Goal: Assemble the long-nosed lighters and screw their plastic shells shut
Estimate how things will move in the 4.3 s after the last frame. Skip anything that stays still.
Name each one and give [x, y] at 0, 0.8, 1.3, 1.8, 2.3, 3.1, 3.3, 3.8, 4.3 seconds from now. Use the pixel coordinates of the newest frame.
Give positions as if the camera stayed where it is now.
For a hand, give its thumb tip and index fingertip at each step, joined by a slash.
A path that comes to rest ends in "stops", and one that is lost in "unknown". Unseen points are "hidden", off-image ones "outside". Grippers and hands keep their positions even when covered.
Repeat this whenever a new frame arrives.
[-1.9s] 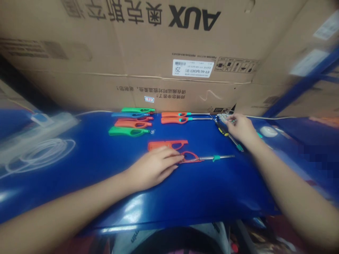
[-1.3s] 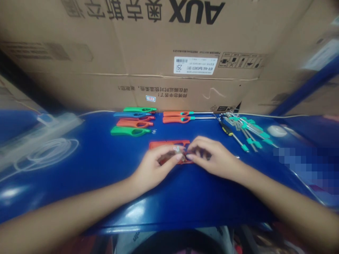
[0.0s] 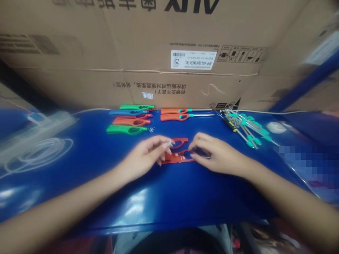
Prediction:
small piezo igniter with wire: [171, 145] [178, 155] [178, 155] [173, 149] [176, 162] stops
left hand: [172, 144]/[173, 145] [177, 157]/[178, 156] [178, 157]/[179, 156] [175, 153]/[175, 151] [175, 166]/[181, 164] [174, 162]/[182, 163] stops
right hand: [193, 154]/[190, 152] [186, 157]/[188, 155] [190, 158]/[192, 160] [195, 157]/[194, 159] [197, 149]/[196, 150] [198, 161]/[201, 164] [202, 160]/[207, 167] [202, 160]/[206, 168] [198, 157]/[200, 160]

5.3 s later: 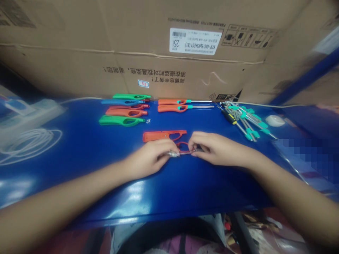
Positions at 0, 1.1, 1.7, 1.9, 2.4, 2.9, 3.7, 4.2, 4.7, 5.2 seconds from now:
right hand: [195, 154]/[192, 153] [187, 150]/[193, 153] [189, 154]/[192, 154] [189, 152]/[191, 154] [190, 150]/[190, 151] [189, 154]/[199, 156] [190, 149]/[189, 154] [189, 152]/[189, 155] [189, 150]/[191, 153] [189, 149]/[190, 153]

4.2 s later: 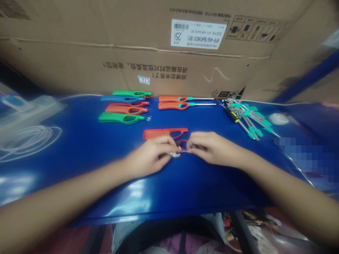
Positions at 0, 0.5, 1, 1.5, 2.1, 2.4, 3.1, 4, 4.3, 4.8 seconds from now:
small piezo igniter with wire: [175, 155] [175, 155] [175, 157] [175, 156] [171, 139] [175, 141] [178, 147] [179, 150] stops
open red lighter body with metal nozzle: [182, 147] [182, 147] [182, 147] [182, 148] [177, 151] [177, 152] [179, 154] stops
left hand: [172, 154]/[184, 154] [172, 155]/[185, 152] [171, 155]/[186, 153] [171, 155]/[184, 156] [176, 143]/[177, 138] [176, 140]/[178, 141] [177, 145]/[178, 149] [177, 148]/[180, 151] stops

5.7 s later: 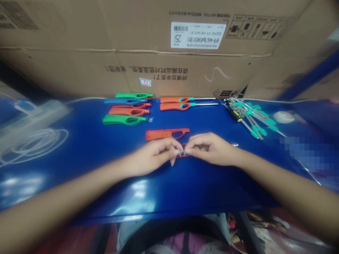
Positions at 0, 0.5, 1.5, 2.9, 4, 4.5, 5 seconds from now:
left hand: [180, 151]/[182, 152] [181, 150]/[183, 152] [182, 152]/[182, 149] [183, 149]/[182, 157] [183, 148]/[182, 152] [183, 148]/[180, 157] [177, 148]/[175, 150]
right hand: [186, 153]/[186, 157] [186, 152]/[186, 157] [185, 151]/[186, 155] [183, 149]/[190, 150] [184, 145]/[185, 147] [184, 146]/[186, 149] [188, 142]/[184, 140]

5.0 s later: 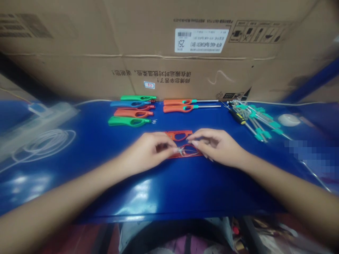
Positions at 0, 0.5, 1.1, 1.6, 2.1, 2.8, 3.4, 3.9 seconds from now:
left hand: [180, 150]/[178, 152] [178, 156]/[177, 155] [171, 154]/[173, 155] stops
right hand: [192, 144]/[187, 142] [205, 147]/[203, 147] [207, 151]/[207, 152] [207, 150]/[209, 153] [205, 151]/[207, 152] [196, 173]/[179, 155] [206, 152]/[207, 156] [206, 152]/[206, 154]

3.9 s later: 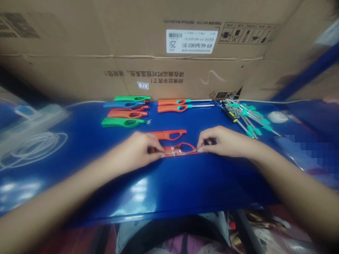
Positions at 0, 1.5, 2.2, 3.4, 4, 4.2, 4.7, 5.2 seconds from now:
left hand: [164, 155]/[166, 154] [173, 157]/[185, 155] [175, 158]/[185, 155] [174, 158]/[184, 155] [174, 158]/[184, 155] [174, 157]/[184, 155] [174, 157]/[183, 156] [167, 153]/[169, 150]
right hand: [199, 150]/[200, 152] [191, 149]/[192, 154] [192, 151]/[190, 154] [190, 151]/[189, 155] [190, 151]/[191, 156] [190, 151]/[190, 156] [190, 152]/[190, 156] [202, 147]/[202, 149]

